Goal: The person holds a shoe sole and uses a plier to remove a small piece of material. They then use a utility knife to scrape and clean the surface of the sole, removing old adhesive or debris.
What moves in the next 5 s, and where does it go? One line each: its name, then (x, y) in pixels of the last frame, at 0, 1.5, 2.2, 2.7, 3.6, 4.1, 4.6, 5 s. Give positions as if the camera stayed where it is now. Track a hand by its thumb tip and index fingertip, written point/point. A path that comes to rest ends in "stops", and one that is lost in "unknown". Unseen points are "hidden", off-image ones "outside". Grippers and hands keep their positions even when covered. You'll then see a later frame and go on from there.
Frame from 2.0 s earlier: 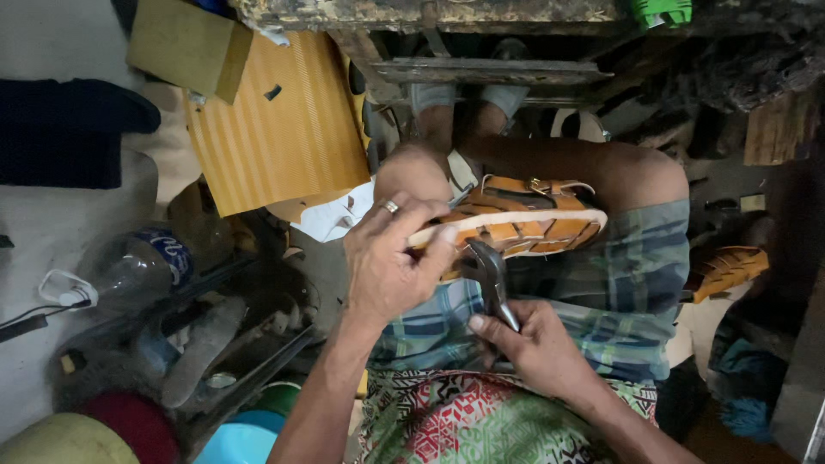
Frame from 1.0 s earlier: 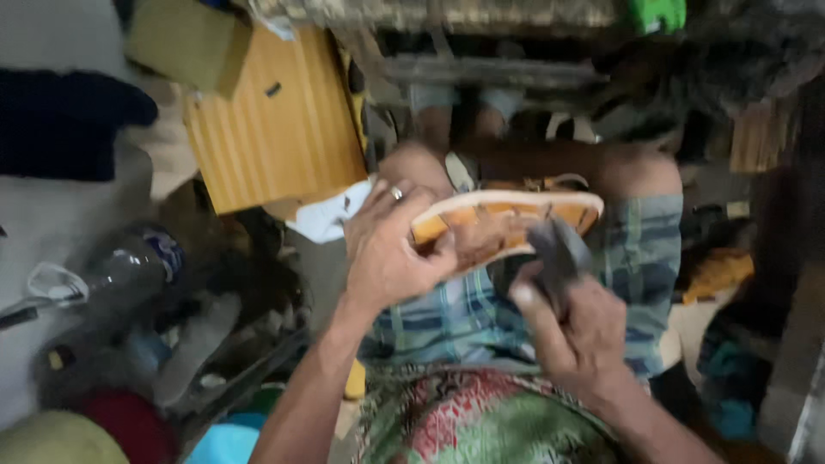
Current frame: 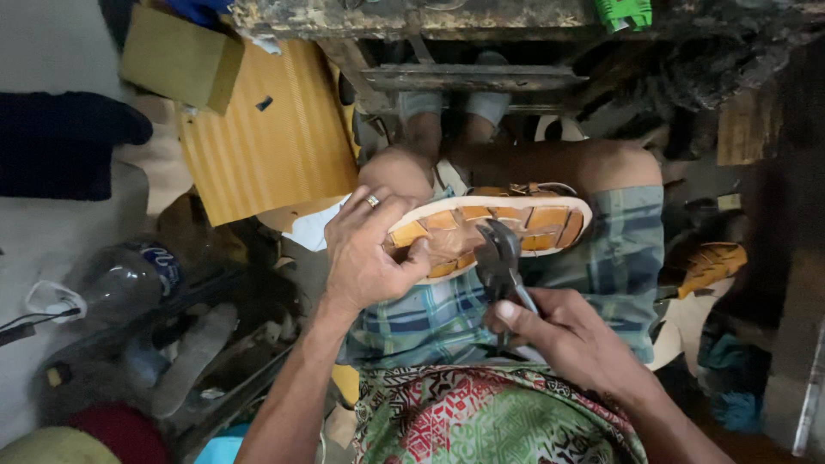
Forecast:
orange leather sandal with tan sole: (477, 232) (495, 220) (495, 227) (492, 222) (502, 221) (503, 224) (499, 218) (496, 205)
metal cobbler's pliers: (505, 273) (488, 277) (588, 274) (528, 240) (526, 271) (524, 269) (515, 269) (509, 266)
left hand: (421, 243)/(415, 209) (455, 201)/(446, 198) (469, 224)/(443, 212) (463, 237)/(446, 204) (456, 235)/(440, 199) (452, 236)/(446, 204) (482, 194)/(457, 201) (484, 185)/(457, 187)
right hand: (497, 305)/(486, 330) (471, 306)/(498, 328) (567, 307)/(534, 315) (497, 260)/(494, 266) (516, 309)/(538, 340) (516, 302)/(528, 339) (495, 297)/(512, 325) (489, 282)/(494, 304)

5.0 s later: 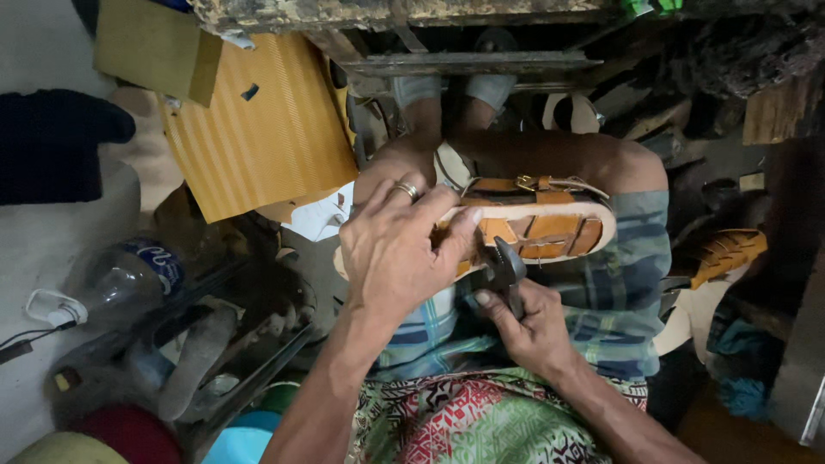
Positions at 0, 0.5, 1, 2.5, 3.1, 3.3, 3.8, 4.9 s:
orange leather sandal with tan sole: (490, 229) (499, 254) (495, 252) (495, 241) (491, 238) (494, 242) (488, 243) (487, 247)
metal cobbler's pliers: (508, 278) (513, 304) (580, 307) (501, 280) (615, 298) (608, 317) (583, 313) (628, 3)
left hand: (475, 209)/(446, 207) (477, 241)/(471, 218) (492, 244)/(467, 220) (485, 279)/(457, 193) (465, 261)/(451, 192) (466, 257)/(450, 198) (464, 258)/(446, 199) (458, 256)/(442, 194)
right hand: (486, 296)/(492, 318) (492, 339)/(498, 372) (569, 354)/(541, 367) (491, 306)/(509, 324) (581, 337)/(569, 357) (599, 367)/(617, 402) (578, 347)/(577, 378) outside/(648, 69)

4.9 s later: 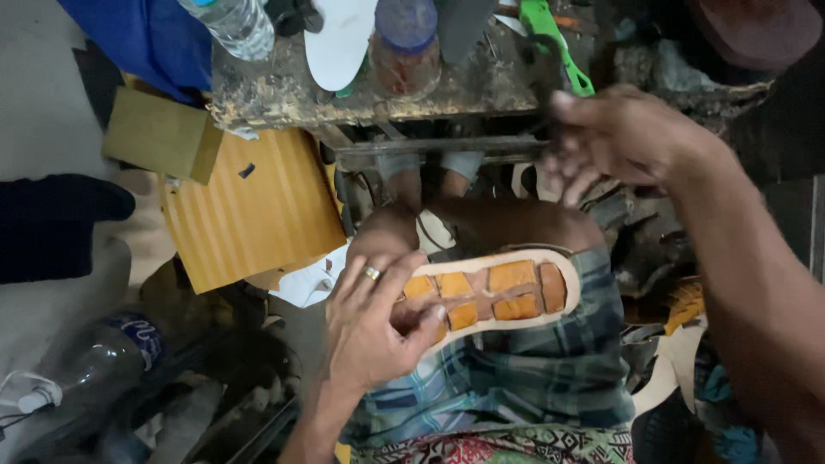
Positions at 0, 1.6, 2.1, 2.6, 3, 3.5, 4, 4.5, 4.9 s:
metal cobbler's pliers: (552, 110) (543, 176) (588, 172) (608, 173) (631, 142) (647, 54) (635, 21) (620, 49) (607, 74)
green utility knife: (554, 45) (554, 45) (554, 45) (554, 45) (554, 45) (554, 45) (554, 45) (551, 26) (578, 80)
left hand: (437, 309)/(422, 256) (318, 414)/(321, 375) unknown
right hand: (557, 95)/(574, 154) (522, 244)/(563, 230) (542, 225)/(579, 220) (544, 228)/(578, 217) (564, 208)/(572, 206) (614, 88)/(637, 79) (605, 59)/(645, 39) (535, 75)/(577, 37) (594, 96)/(592, 76)

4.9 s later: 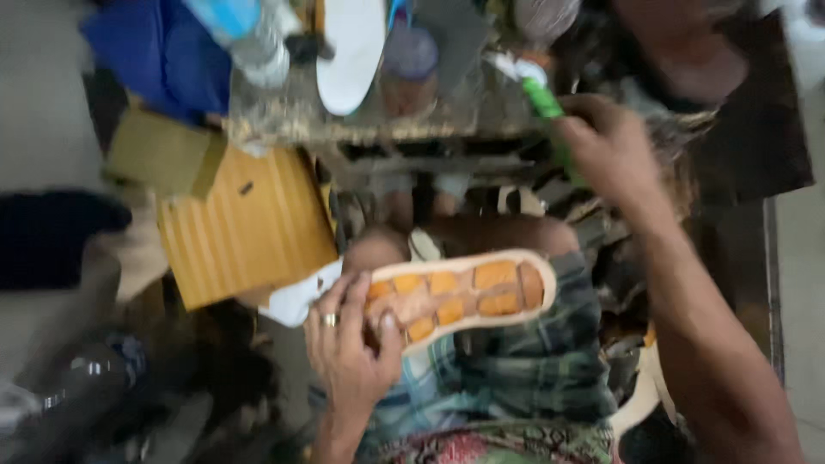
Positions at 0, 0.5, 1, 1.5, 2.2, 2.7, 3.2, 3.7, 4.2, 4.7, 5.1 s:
orange leather sandal with tan sole: (446, 296) (433, 306) (395, 327) (468, 352) (469, 353) (467, 352) stops
metal cobbler's pliers: (562, 111) (540, 146) stops
green utility knife: (547, 110) (611, 251) (598, 286) (578, 337) (557, 336) (550, 319) (559, 320) (562, 321) (560, 329) (547, 324) (549, 335)
left hand: (382, 315)/(365, 277) (353, 328)/(337, 293) (317, 288)/(319, 254) (431, 235)/(455, 263) (400, 232)/(453, 258) (399, 231)/(457, 258) stops
right hand: (560, 122)/(559, 107) (635, 268)/(607, 267) (610, 316)/(596, 282) (596, 364)/(590, 308) (584, 369)/(560, 317) (589, 351)/(558, 308) (592, 346)/(557, 301) (600, 355)/(563, 304) (599, 362)/(560, 311) (589, 365)/(549, 310) (590, 371)/(552, 318)

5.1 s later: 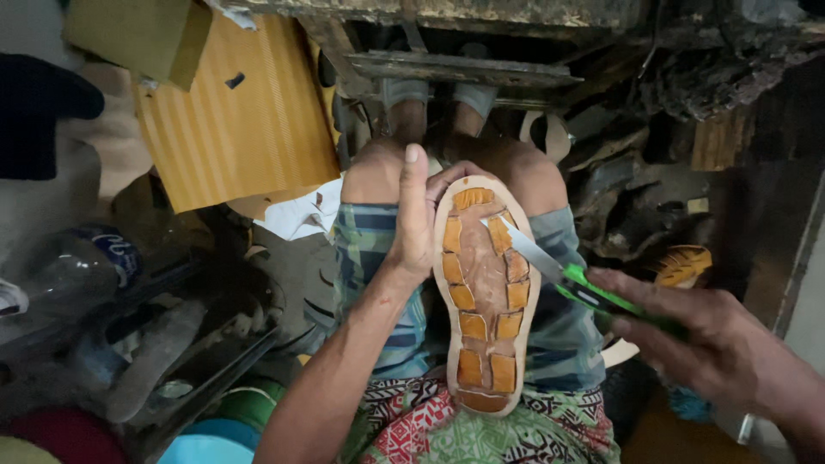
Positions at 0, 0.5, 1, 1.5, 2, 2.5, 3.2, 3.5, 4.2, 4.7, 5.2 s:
green utility knife: (583, 286) (564, 276) (568, 283) (576, 282) (591, 289) (578, 291) (583, 312) (567, 303) (560, 295) (559, 294) (559, 307)
left hand: (412, 147)/(486, 189) (415, 147)/(490, 188) (413, 149)/(489, 190) (415, 148)/(491, 188) (415, 147)/(492, 186) (415, 147)/(494, 185) (415, 148)/(494, 187) (415, 149)/(494, 184) (486, 244)/(492, 215) (481, 255)/(483, 250) (474, 266)/(471, 265)
right hand: (622, 330)/(586, 267) (610, 327)/(577, 263) (608, 328)/(577, 264) (621, 324)/(582, 264) (633, 328)/(592, 267) (619, 340)/(588, 283) (618, 357)/(586, 294) (608, 354)/(579, 289) (592, 331)/(558, 279) (595, 335)/(560, 284) (594, 352)/(564, 291)

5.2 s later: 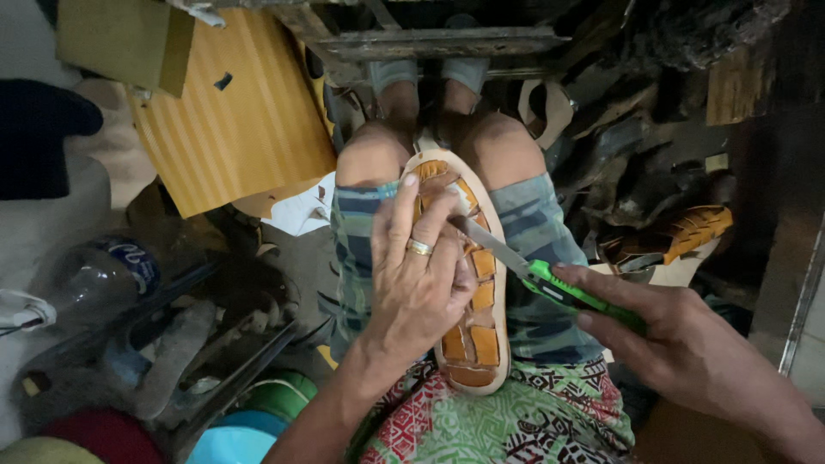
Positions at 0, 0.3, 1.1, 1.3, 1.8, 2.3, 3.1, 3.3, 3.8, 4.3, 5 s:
green utility knife: (552, 284) (558, 291) (549, 293) (537, 281) (535, 289) (533, 295) (528, 302) (533, 312) (523, 308) (532, 318) (542, 329)
left hand: (456, 248)/(453, 247) (454, 251)/(452, 237) (454, 253)/(446, 261) (449, 257)/(442, 266) (447, 276)/(429, 274) (450, 279)/(428, 266) (447, 278)/(425, 264) (448, 278)/(426, 265) (446, 277)/(426, 263) (496, 322)/(488, 253) (466, 277)/(461, 270)
right hand: (589, 327)/(557, 266) (595, 337)/(564, 276) (579, 336)/(555, 275) (570, 333)/(547, 270) (569, 331)/(544, 276) (571, 341)/(548, 282) (560, 351)/(545, 290) (563, 360)/(548, 299) (555, 358)/(540, 299) (564, 370)/(549, 312) (574, 384)/(556, 314)

